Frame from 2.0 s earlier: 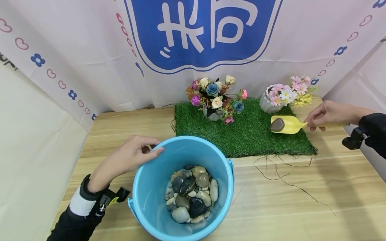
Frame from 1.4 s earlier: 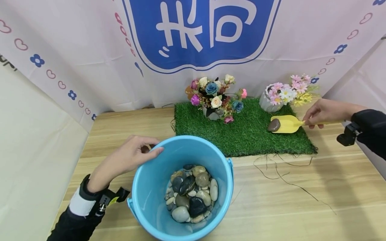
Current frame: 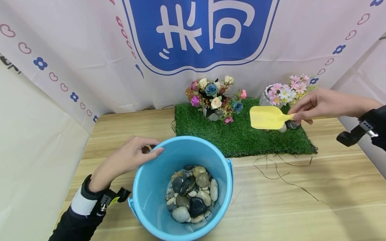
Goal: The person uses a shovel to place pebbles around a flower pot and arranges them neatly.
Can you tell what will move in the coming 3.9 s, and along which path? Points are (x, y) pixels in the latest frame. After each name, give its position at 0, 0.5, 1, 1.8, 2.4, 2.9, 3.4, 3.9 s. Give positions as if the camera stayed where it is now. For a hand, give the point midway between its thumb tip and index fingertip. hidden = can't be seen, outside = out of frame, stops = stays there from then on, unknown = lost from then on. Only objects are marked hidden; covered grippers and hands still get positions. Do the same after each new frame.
yellow plastic shovel: (275, 118) (231, 130) (204, 152) (193, 173) (195, 181) (201, 190) (198, 193) (196, 193)
black angular pebble: (197, 207) (197, 207) (197, 207) (197, 207) (197, 207) (199, 208) (197, 213) (193, 215)
right hand: (287, 119) (246, 126) (215, 144) (193, 159) (188, 167) (199, 176) (197, 182) (196, 181)

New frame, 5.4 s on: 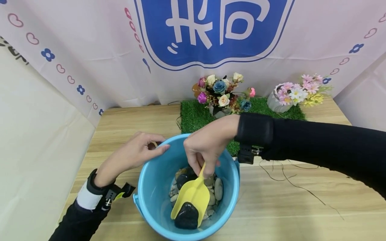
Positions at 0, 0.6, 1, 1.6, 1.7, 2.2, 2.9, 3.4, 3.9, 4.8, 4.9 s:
yellow plastic shovel: (195, 191) (203, 182) (220, 161) (273, 123) (280, 119) (295, 122) (293, 125) (295, 127) (293, 127) (283, 116) (276, 115)
black angular pebble: (187, 216) (189, 203) (202, 176) (254, 126) (261, 122) (278, 121) (277, 124) (279, 127) (268, 130) stops
right hand: (199, 177) (212, 166) (234, 151) (288, 119) (294, 117) (307, 123) (301, 126) (302, 127) (302, 126) (296, 115) (289, 114)

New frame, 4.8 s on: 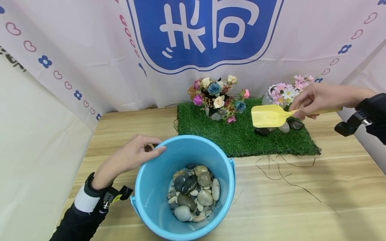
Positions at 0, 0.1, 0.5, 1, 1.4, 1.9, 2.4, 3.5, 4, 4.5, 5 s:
yellow plastic shovel: (276, 116) (269, 114) (227, 124) (192, 163) (186, 181) (186, 188) (186, 197) (185, 196) (185, 193) (188, 183) (207, 144)
pale grey round pebble: (183, 214) (183, 214) (183, 214) (183, 214) (183, 214) (183, 214) (187, 215) (183, 217) (179, 217) (177, 203) (192, 159)
right hand: (288, 115) (281, 114) (240, 120) (199, 153) (181, 164) (177, 172) (183, 184) (187, 181) (190, 178) (197, 167) (221, 135)

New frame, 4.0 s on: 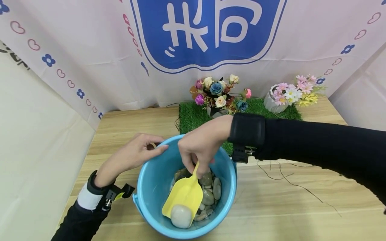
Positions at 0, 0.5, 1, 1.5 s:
yellow plastic shovel: (187, 191) (190, 182) (210, 143) (247, 111)
pale grey round pebble: (182, 216) (180, 202) (195, 158) (230, 117)
right hand: (192, 177) (199, 166) (223, 134) (260, 110)

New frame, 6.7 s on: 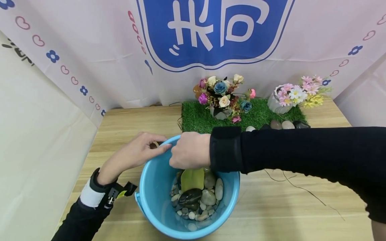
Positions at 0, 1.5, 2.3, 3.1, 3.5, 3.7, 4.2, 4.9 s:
yellow plastic shovel: (193, 177) (191, 197) (190, 192) (191, 185) (207, 159) (222, 142) (257, 117) (264, 130)
dark glossy oblong pebble: (191, 196) (190, 217) (183, 214) (178, 203) (192, 173) (206, 151) (239, 119) (250, 131)
right hand: (179, 163) (191, 185) (195, 179) (200, 170) (220, 150) (235, 135) (268, 116) (271, 130)

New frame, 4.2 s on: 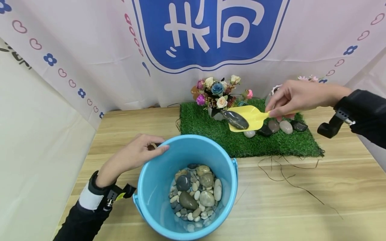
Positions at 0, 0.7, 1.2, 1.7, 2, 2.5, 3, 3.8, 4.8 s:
yellow plastic shovel: (254, 117) (261, 130) (262, 130) (264, 128) (267, 127) (238, 116) (198, 150) (188, 176) (192, 195)
dark glossy oblong pebble: (236, 120) (247, 131) (247, 132) (236, 134) stops
olive-brown oval pebble: (188, 200) (188, 200) (188, 200) (188, 200) (188, 200) (188, 200) (188, 200) (188, 200) (187, 214)
right hand: (265, 116) (268, 130) (268, 130) (272, 127) (274, 126) (248, 115) (209, 142) (181, 164) (191, 181)

